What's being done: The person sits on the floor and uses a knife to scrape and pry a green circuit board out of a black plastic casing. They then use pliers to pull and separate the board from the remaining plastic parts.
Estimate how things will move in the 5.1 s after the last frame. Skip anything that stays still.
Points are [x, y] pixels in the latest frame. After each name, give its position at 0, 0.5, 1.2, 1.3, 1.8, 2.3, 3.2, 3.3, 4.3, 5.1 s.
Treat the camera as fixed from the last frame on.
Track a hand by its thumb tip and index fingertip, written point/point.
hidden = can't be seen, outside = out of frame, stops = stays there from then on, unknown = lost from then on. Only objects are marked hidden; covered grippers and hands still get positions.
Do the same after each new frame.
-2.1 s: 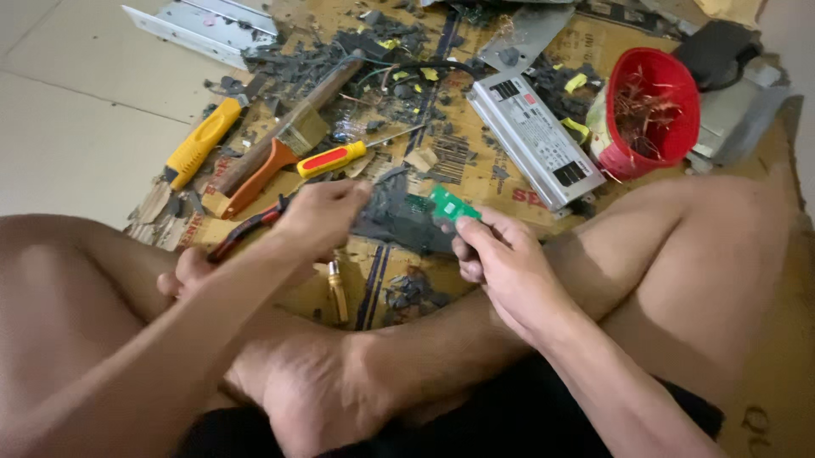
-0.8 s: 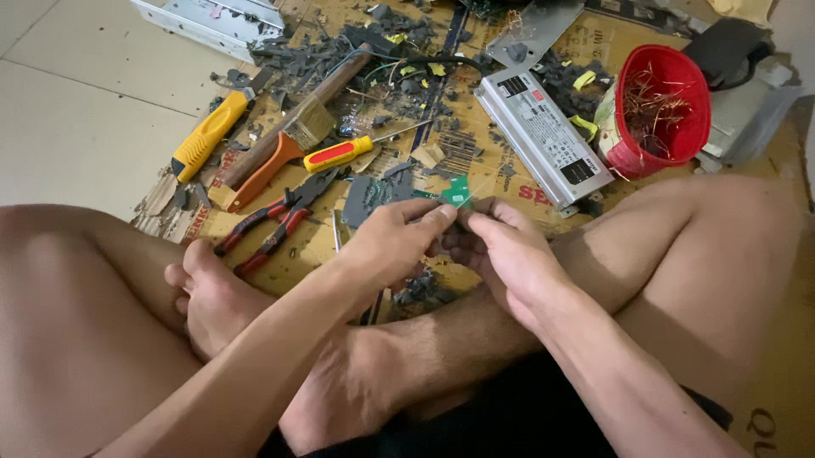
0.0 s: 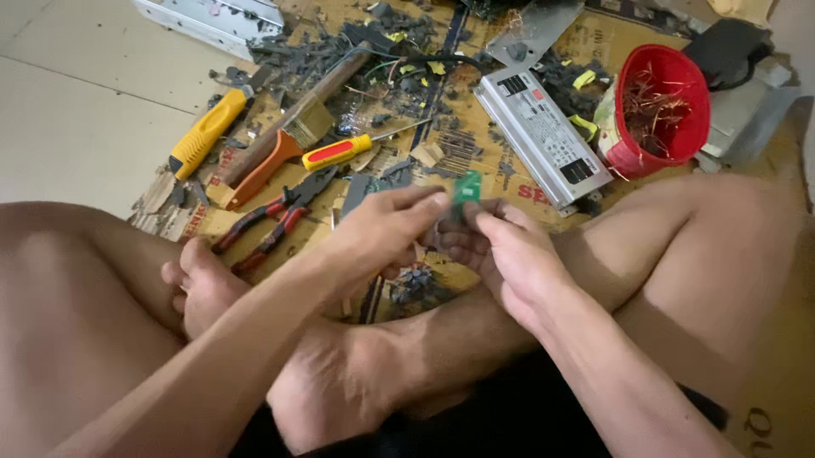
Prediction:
small green circuit board: [466, 192] [466, 195] [462, 196] [463, 197] [471, 199] [467, 203] [470, 199] [468, 200] [477, 201] [465, 211]
yellow-handled knife with rounded steel blade: hidden hidden hidden hidden [411, 235] hidden hidden hidden hidden [386, 218]
left hand: [441, 195]/[441, 189] [398, 180]/[403, 182] [446, 193]/[447, 205] [386, 183]/[390, 200] [442, 195]/[441, 201] [420, 203]/[422, 205] [407, 189]/[405, 188] [439, 201]/[435, 194] [408, 185]/[408, 185] [415, 185]/[422, 212]
right hand: [463, 203]/[464, 212] [465, 210]/[467, 213] [461, 208]/[461, 215] [463, 211]/[463, 218] [464, 200]/[457, 199] [450, 209]/[440, 206] [465, 204]/[454, 208] [460, 205]/[449, 203] [472, 204]/[467, 208] [464, 215]/[454, 221]

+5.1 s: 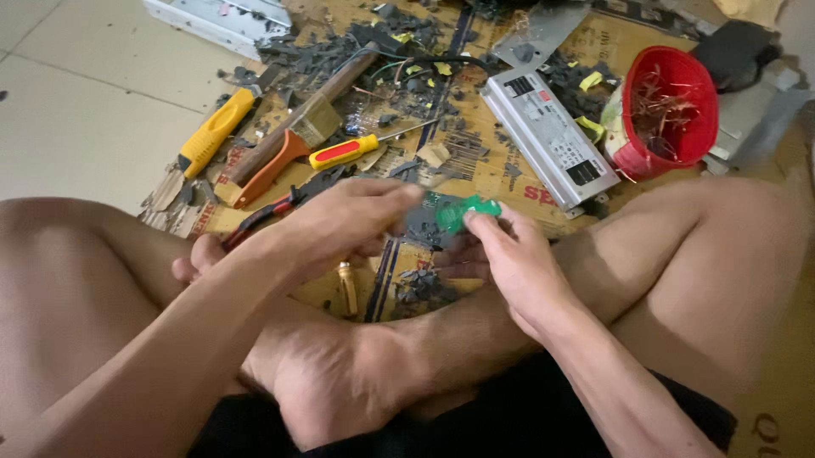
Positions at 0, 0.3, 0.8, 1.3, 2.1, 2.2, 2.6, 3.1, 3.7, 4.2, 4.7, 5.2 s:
small green circuit board: [467, 212] [460, 218] [453, 216] [450, 218] [460, 212] [457, 216] [451, 220] [448, 200] hidden hidden hidden hidden
yellow-handled knife with rounded steel blade: [388, 219] [388, 205] [380, 205] [406, 223] [364, 203] [386, 230] [398, 242] [348, 206] [276, 185] stops
circuit board encased in dark gray plastic: [419, 218] [419, 218] [419, 218] [419, 218] [419, 218] [419, 218] [419, 218] [419, 218] [419, 218] [370, 203] [366, 206] [366, 197]
screwdriver with amber handle: [346, 280] [346, 280] [346, 280] [346, 280] [346, 280] [346, 280] [346, 280] [346, 280] [331, 261] [295, 216] [303, 223] [300, 194]
left hand: [417, 186]/[424, 213] [391, 197]/[394, 203] [374, 201]/[379, 222] [428, 205]/[430, 214] [369, 196]/[382, 221] [409, 189]/[419, 194] [422, 217]/[433, 224] [362, 201]/[352, 208] [317, 252]/[308, 249] [312, 234]/[313, 221] [334, 225]/[334, 247] [331, 212]/[327, 232]
right hand: [466, 216]/[456, 221] [460, 220]/[450, 225] [452, 220]/[444, 224] [451, 223]/[441, 233] [461, 216]/[453, 228] [451, 216]/[441, 224] [450, 221]/[438, 227] [454, 202]/[442, 207] [407, 221]/[415, 184] [380, 206]/[380, 195] [354, 232]/[391, 182] [362, 234]/[388, 183]

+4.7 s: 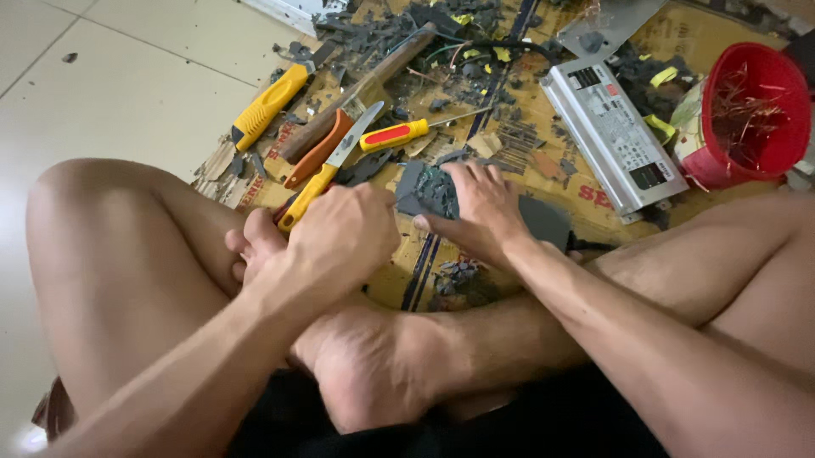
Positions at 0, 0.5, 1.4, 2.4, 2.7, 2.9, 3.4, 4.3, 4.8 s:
circuit board encased in dark gray plastic: [437, 195] [437, 181] [408, 174] [409, 177] [404, 179] [410, 177] [431, 175] [463, 188] [441, 187]
screwdriver with amber handle: [393, 209] [403, 177] hidden hidden hidden hidden hidden [442, 210] [419, 207]
left hand: [388, 210]/[385, 233] [388, 197]/[381, 218] [383, 188]/[384, 212] [392, 216]/[394, 226] [390, 223]/[400, 224] [399, 203]/[409, 201] [404, 187]/[416, 199] [419, 219]/[418, 229] [410, 222]/[418, 228]
right hand: [407, 220]/[444, 171] [413, 222]/[441, 171] [410, 174]/[431, 169] [424, 209]/[436, 174] [406, 213]/[437, 173] [415, 208]/[440, 173] [415, 226]/[443, 171] [432, 225]/[466, 177] [431, 219]/[462, 174]

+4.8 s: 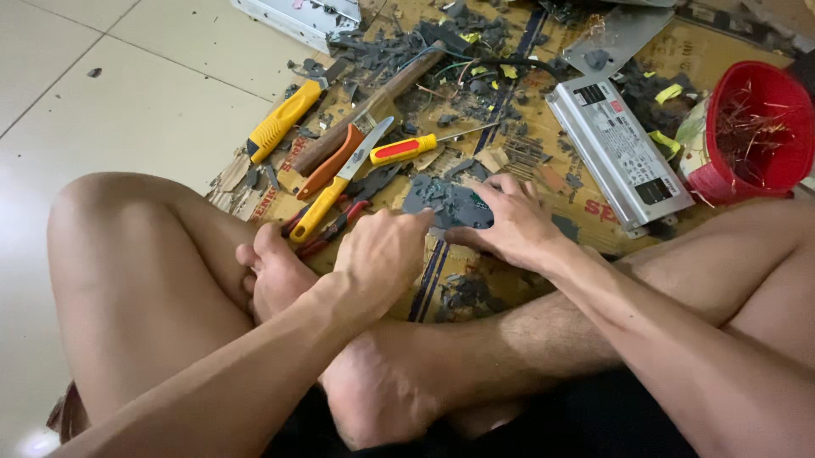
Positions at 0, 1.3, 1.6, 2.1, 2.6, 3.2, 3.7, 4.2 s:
circuit board encased in dark gray plastic: [450, 204] [450, 201] [453, 197] [452, 209] [462, 210] [460, 207] [470, 205] [463, 207]
left hand: [417, 234]/[425, 239] [449, 227]/[446, 232] [440, 225]/[452, 227] [435, 229]/[447, 222] [438, 241]/[439, 255] [449, 236]/[461, 234] [464, 206]/[473, 219] [449, 238]/[450, 242]
right hand: [438, 231]/[468, 187] [448, 228]/[476, 192] [452, 215]/[474, 189] [469, 207]/[474, 203] [461, 248]/[495, 196] [470, 251]/[495, 201] [469, 258]/[493, 204] [461, 245]/[490, 197]

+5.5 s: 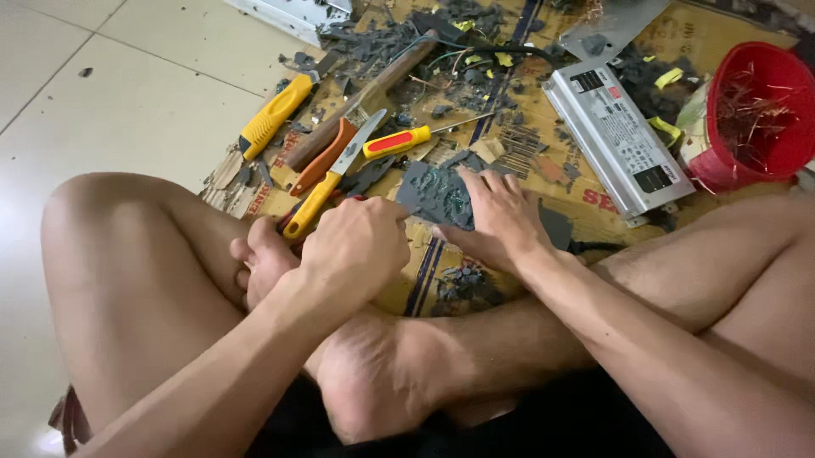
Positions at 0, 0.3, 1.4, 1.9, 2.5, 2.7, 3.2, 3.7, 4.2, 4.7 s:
circuit board encased in dark gray plastic: [443, 196] [440, 194] [439, 201] [429, 193] [424, 193] [425, 189] [430, 188] [426, 188] [426, 191] [422, 182]
screwdriver with amber handle: [409, 219] hidden hidden [384, 203] hidden hidden hidden hidden hidden [391, 207]
left hand: [391, 228]/[394, 244] [395, 225]/[401, 240] [409, 187]/[419, 185] [381, 218]/[391, 212] [380, 230]/[392, 231] [382, 231]/[393, 233] [392, 215]/[399, 219] [399, 197]/[401, 199] [383, 183]/[388, 182] [394, 211]/[395, 216]
right hand: [436, 229]/[462, 172] [428, 231]/[456, 173] [423, 227]/[447, 171] [410, 216]/[420, 193] [423, 200]/[423, 168] [406, 215]/[431, 171] [422, 218]/[437, 170] [411, 219]/[429, 175] [418, 225]/[431, 173] [395, 202]/[429, 167]

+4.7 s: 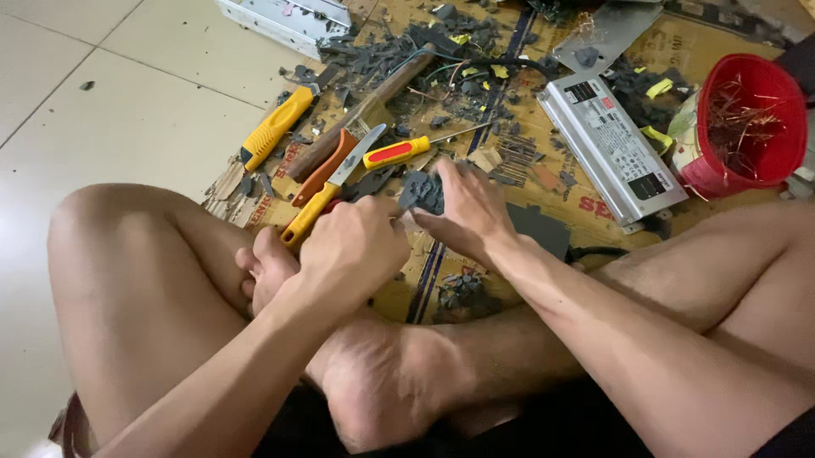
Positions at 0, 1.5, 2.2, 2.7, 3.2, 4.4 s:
circuit board encased in dark gray plastic: [427, 192] [434, 200] [434, 201] [434, 202] [441, 209] [441, 206]
left hand: [401, 222]/[402, 226] [410, 227]/[415, 234] [407, 221]/[414, 223] [399, 237]/[405, 250] [395, 248]/[397, 261] [405, 245]/[411, 260]
right hand: [401, 212]/[434, 178] [428, 223]/[452, 182] [436, 224]/[446, 181] [427, 211]/[445, 182] [461, 184]/[465, 177] [431, 240]/[460, 184]

